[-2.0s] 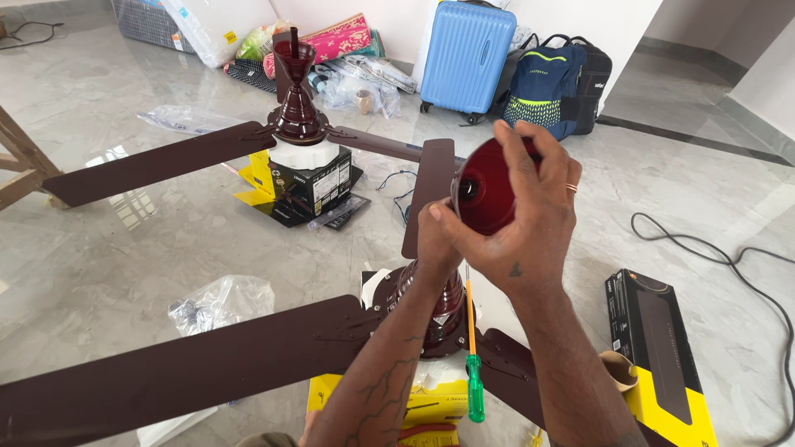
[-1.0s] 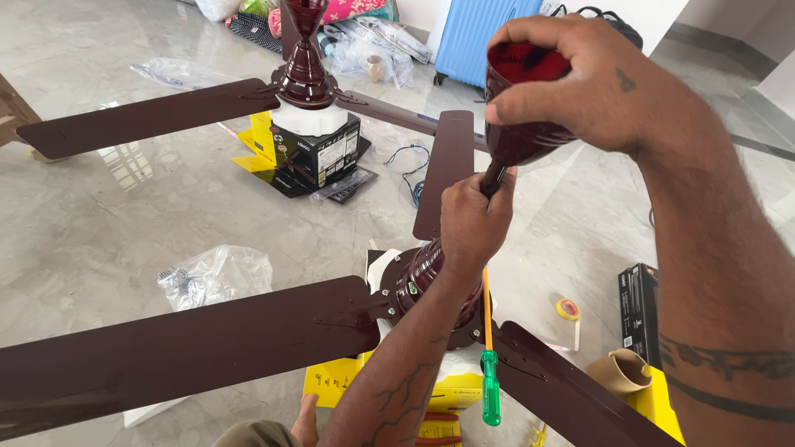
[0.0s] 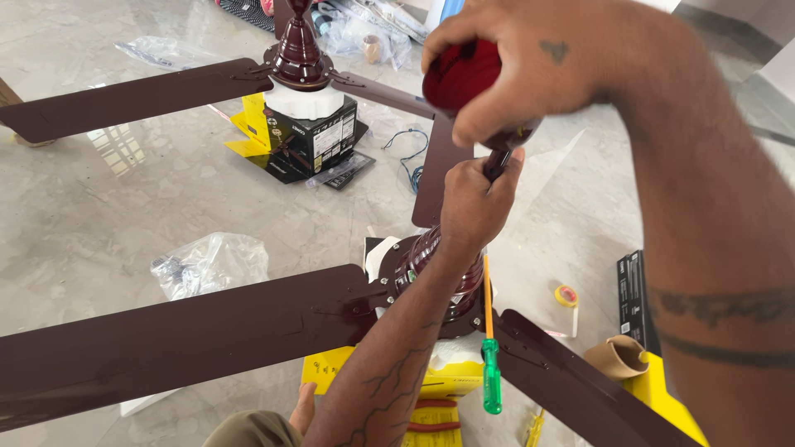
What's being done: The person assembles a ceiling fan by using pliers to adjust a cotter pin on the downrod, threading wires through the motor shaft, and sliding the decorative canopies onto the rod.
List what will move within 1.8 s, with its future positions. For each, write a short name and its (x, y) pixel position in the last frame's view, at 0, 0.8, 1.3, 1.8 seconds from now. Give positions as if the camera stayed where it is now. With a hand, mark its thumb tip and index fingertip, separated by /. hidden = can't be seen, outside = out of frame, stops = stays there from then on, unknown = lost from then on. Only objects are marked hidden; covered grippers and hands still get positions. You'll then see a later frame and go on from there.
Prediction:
maroon cup-shaped fan canopy: (478, 89) (523, 92) (533, 95) (507, 83)
right hand: (471, 135)/(442, 53) (471, 61)/(520, 56) (496, 73)/(520, 55) (467, 112)/(483, 44)

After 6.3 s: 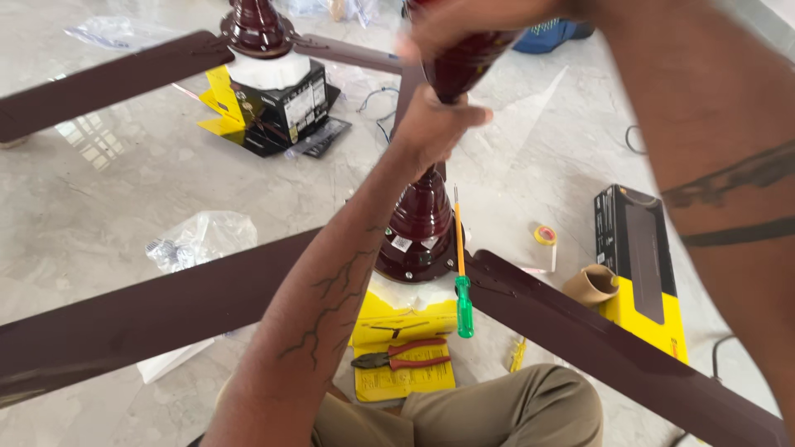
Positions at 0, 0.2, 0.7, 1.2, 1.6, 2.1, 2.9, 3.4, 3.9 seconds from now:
maroon cup-shaped fan canopy: (462, 50) (464, 47) (454, 65) (450, 72) (456, 83) (448, 97) (458, 108) (455, 112) (449, 135)
left hand: (486, 114)/(458, 119) (488, 115)/(461, 125) (475, 108)/(469, 118) (481, 111)/(469, 121) (481, 121)/(471, 107) (485, 145)/(470, 133) (459, 167)/(446, 164) (361, 337)/(354, 326) outside
right hand: (419, 48)/(451, 11) (434, 42)/(440, 4) (391, 40)/(423, 15) (398, 70)/(421, 26) (420, 119)/(396, 45) (402, 109)/(409, 61) (454, 134)/(490, 57) (451, 109)/(468, 79) (468, 109)/(475, 91)

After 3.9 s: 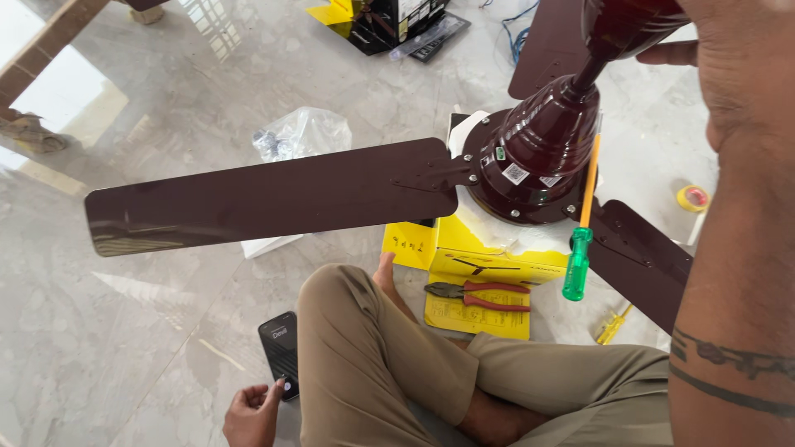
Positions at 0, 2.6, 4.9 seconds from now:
maroon cup-shaped fan canopy: (631, 22) (642, 33) (636, 40)
black smartphone: (282, 354) (277, 330) (317, 327)
left hand: (283, 384)/(266, 393) (320, 345)/(267, 324) (312, 348)/(307, 297)

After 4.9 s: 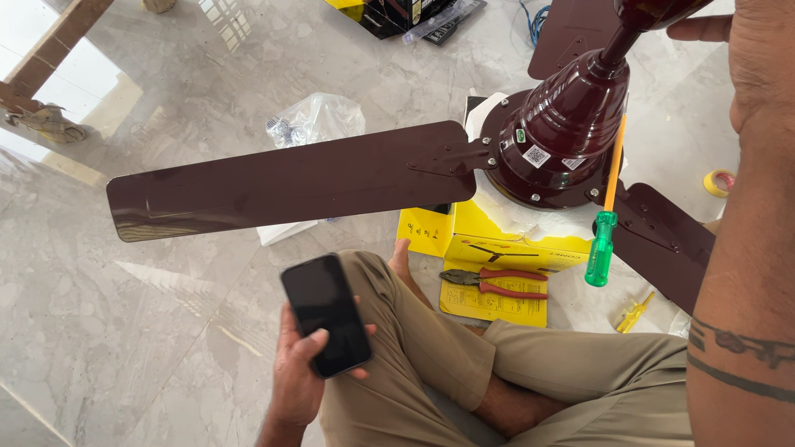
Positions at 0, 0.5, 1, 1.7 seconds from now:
maroon cup-shaped fan canopy: (656, 11) outside outside outside
black smartphone: (325, 314) (277, 370) hidden hidden
left hand: (322, 335)/(315, 285) (250, 355)/(268, 351) (323, 273)/(314, 256) (626, 54)/(617, 41)

